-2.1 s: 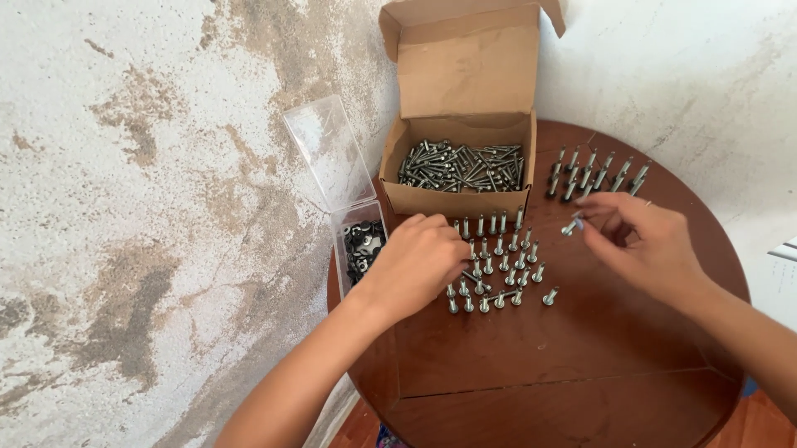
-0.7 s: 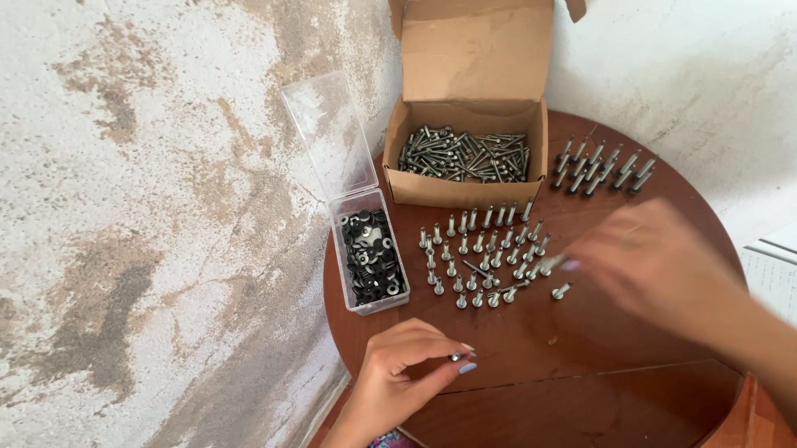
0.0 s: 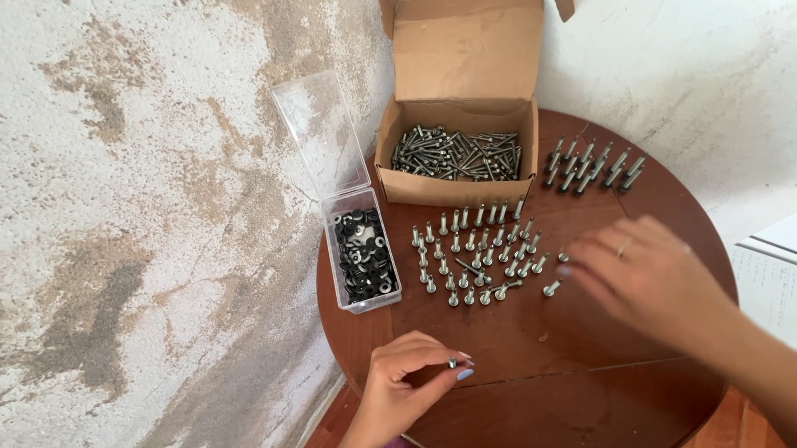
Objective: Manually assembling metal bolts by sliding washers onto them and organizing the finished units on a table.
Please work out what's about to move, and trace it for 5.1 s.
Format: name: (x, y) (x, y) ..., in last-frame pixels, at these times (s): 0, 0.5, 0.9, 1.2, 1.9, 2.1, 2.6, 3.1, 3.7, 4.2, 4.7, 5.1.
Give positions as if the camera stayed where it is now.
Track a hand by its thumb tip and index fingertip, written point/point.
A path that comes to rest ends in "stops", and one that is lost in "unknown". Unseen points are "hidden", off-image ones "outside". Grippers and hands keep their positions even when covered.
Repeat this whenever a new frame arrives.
silver hex bolt: (501, 292) (504, 293) (572, 255) (567, 267) stops
silver hex bolt: (506, 286) (506, 286) (506, 286) (506, 286) (496, 290) (496, 296) (600, 276) (548, 233) stops
silver hex bolt: (470, 268) (470, 268) (470, 268) (470, 268) (470, 268) (470, 268) (470, 268) (470, 268) (470, 268) (470, 270) (504, 298) (525, 332)
right hand: (571, 269)/(571, 249) (534, 304)/(514, 284) (600, 256)/(590, 241) (593, 263)/(581, 250) (520, 314)/(509, 292) (529, 317)/(517, 298) (614, 294)/(601, 269) (571, 233)/(554, 225) (549, 297)/(531, 271) (524, 321)/(516, 308) (547, 355)/(539, 329) (563, 360)/(544, 333)

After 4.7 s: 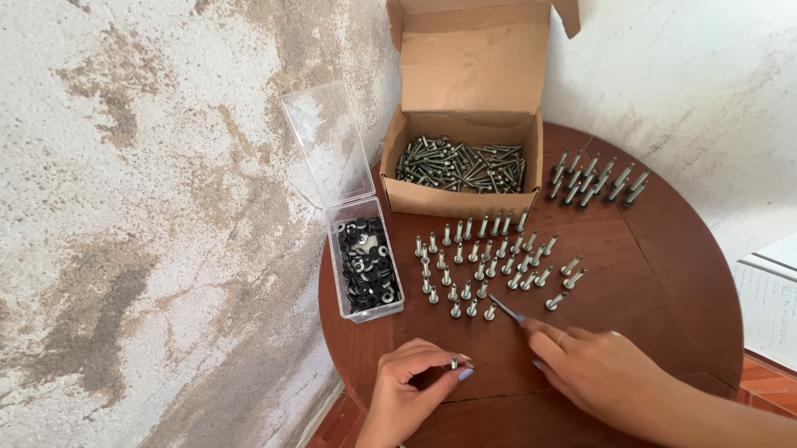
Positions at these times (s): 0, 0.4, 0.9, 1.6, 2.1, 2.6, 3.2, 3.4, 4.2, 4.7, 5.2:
silver hex bolt: (549, 246) (549, 246) (549, 246) (549, 246) (549, 246) (550, 247) (510, 290) (500, 286) stops
silver hex bolt: (506, 309) (527, 343) (525, 287) (463, 273) stops
right hand: (549, 367)/(541, 340) (565, 372)/(546, 344) (550, 296)/(534, 283) (475, 265)/(474, 267) (539, 228)/(529, 214) (571, 239)/(567, 237) (540, 289)/(526, 280) (521, 278)/(514, 276) (603, 258)/(583, 252) (610, 253)/(575, 232) (582, 264)/(597, 258)

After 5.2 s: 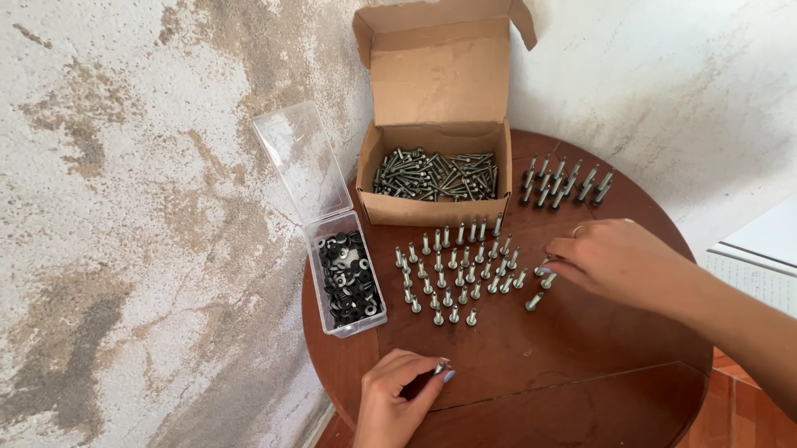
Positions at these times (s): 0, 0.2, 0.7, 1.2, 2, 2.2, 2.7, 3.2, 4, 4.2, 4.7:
silver hex bolt: (441, 367) (440, 367) (440, 369) (439, 370) (441, 368) (439, 367) (440, 374) (464, 398) (543, 401) (544, 396) (537, 401)
silver hex bolt: (542, 268) (539, 267) (515, 285) (489, 311) stops
silver hex bolt: (549, 280) (549, 280) hidden hidden (551, 269) (529, 288) (513, 311) (515, 319) stops
left hand: (445, 378)/(445, 363) (444, 379)/(445, 362) (445, 380)/(445, 366) (445, 380)/(444, 367) (444, 381)/(445, 365) (443, 380)/(443, 364) (444, 384)/(445, 372) (479, 413)/(474, 397) (478, 433)/(487, 419) (378, 323)/(383, 308) (364, 286)/(367, 268)
right hand: (555, 266)/(569, 260) (551, 258)/(558, 256) (544, 284)/(530, 272) (504, 310)/(511, 306) (582, 268)/(567, 259) (561, 281)/(550, 274) (536, 307)/(536, 300) (540, 415)/(527, 388) (574, 423)/(560, 399) (574, 412)/(561, 391) (563, 421)/(553, 396)

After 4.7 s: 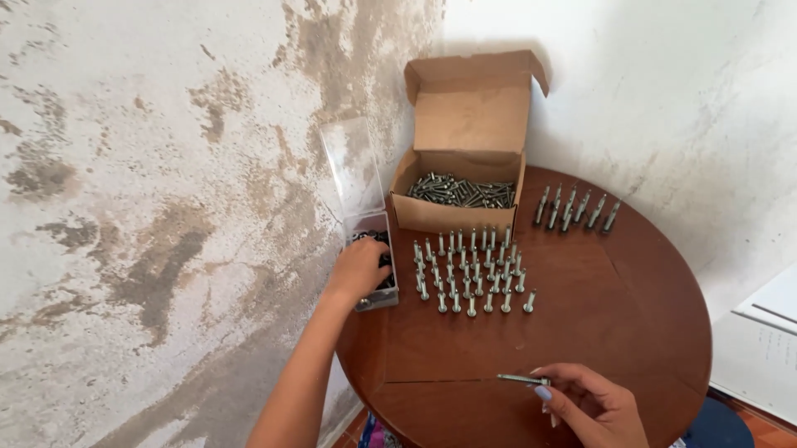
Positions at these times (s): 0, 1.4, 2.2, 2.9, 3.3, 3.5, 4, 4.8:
silver hex bolt: (523, 380) (482, 231) (483, 233) (491, 229) stops
left hand: (382, 271)/(386, 257) (467, 235)/(449, 197) (461, 241)/(437, 194) (469, 226)/(465, 214) (472, 230)/(466, 214) (474, 231)/(469, 214) stops
right hand: (545, 398)/(539, 377) (497, 246)/(494, 230) (496, 246)/(493, 234) (506, 240)/(504, 227) (505, 240)/(507, 227) (513, 234)/(507, 230) (516, 226)/(502, 242) (502, 243)/(499, 229)

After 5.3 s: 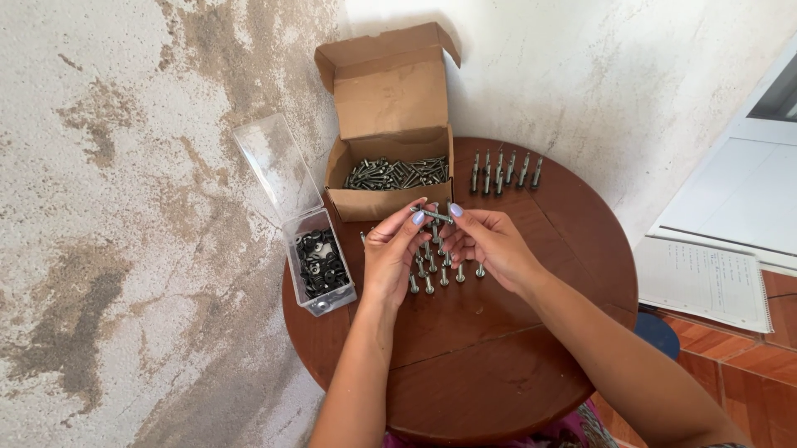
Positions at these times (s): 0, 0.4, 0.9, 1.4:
right hand: (455, 208)/(442, 231) (456, 214)/(445, 212) (455, 216)/(448, 213) (459, 206)/(446, 224)

